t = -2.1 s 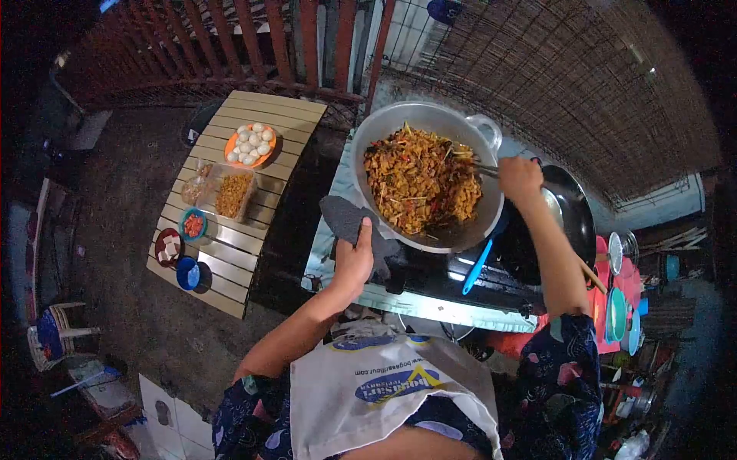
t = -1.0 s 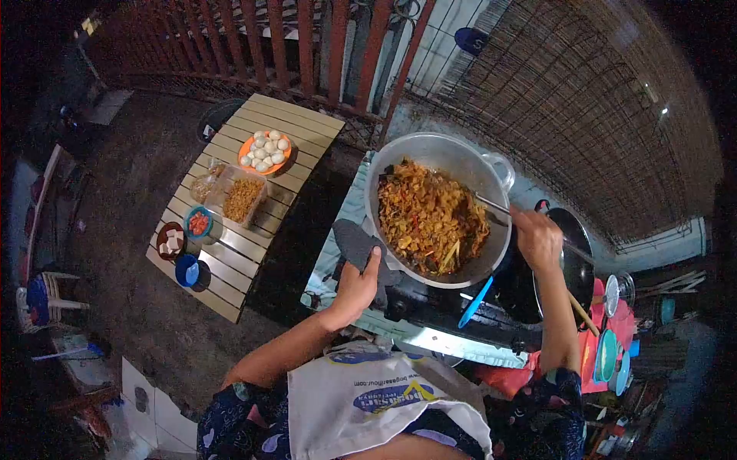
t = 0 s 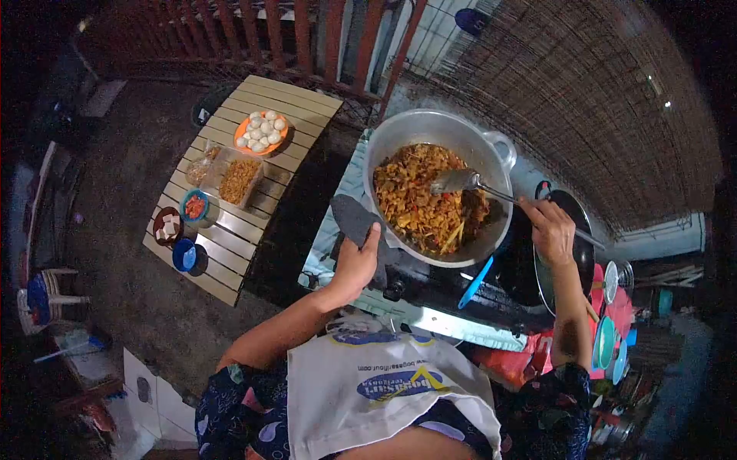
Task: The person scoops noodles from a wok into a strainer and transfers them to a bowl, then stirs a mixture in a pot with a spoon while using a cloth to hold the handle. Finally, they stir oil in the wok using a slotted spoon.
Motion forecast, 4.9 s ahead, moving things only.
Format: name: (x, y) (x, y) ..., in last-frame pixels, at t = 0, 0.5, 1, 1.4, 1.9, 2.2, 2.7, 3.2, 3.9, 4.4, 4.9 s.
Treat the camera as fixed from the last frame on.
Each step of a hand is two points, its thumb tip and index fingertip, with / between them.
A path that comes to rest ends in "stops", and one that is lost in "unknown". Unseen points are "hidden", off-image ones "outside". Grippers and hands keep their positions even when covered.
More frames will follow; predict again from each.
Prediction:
long metal spatula: (507, 198) (498, 259) (548, 213) (526, 214) (501, 145) (494, 164) (453, 125) (501, 128) (497, 192) (500, 275) (515, 223)
right hand: (537, 218)/(524, 201) (519, 277)/(508, 260) (566, 225)/(556, 213) (536, 224)/(537, 226) (508, 150)/(504, 144) (514, 177)/(503, 164) (465, 128)/(457, 118) (516, 138)/(508, 125) (529, 199)/(507, 188) (523, 294)/(515, 278) (531, 247)/(527, 232)

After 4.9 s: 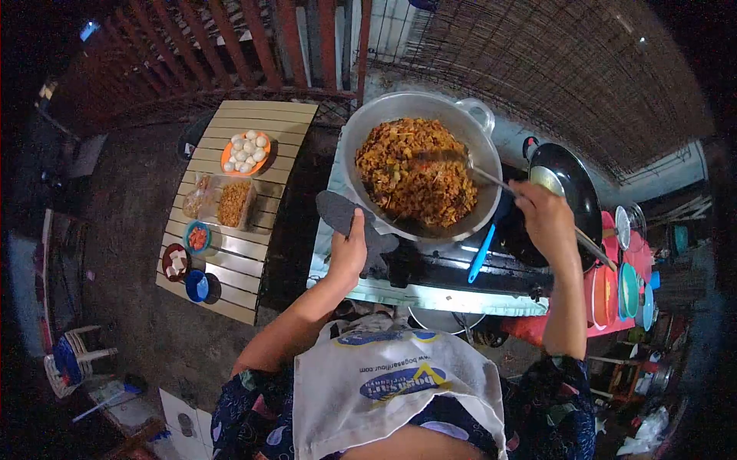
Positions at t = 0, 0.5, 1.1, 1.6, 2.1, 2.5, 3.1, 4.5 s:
long metal spatula: (501, 184) (464, 202) (440, 182) (440, 182) (440, 182) (440, 182) (440, 182) hidden
dark grey cloth: (343, 216) (349, 224) (312, 262) (495, 219) (538, 112) (530, 122) (530, 120) (625, 331)
black wok: (570, 198) (570, 198) (570, 198) (570, 198) (570, 198) (567, 214) (564, 219) (594, 402)
slotted spoon with wooden handle: (576, 232) (576, 232) (576, 232) (576, 232) (576, 232) (571, 219) (570, 223) (586, 405)
left hand: (356, 211)/(365, 216) (355, 213)/(359, 219) (269, 249)/(298, 230) (499, 201)/(484, 189) (543, 125)/(525, 114) (546, 132)/(520, 132) (539, 136)/(517, 134) (621, 342)/(618, 335)
right hand: (522, 204)/(514, 191) (478, 234)/(475, 207) (507, 287)/(529, 266) (597, 290)/(595, 288) (606, 266)/(602, 259) (605, 252)/(598, 252) (602, 260)/(596, 260) (584, 447)/(578, 447)

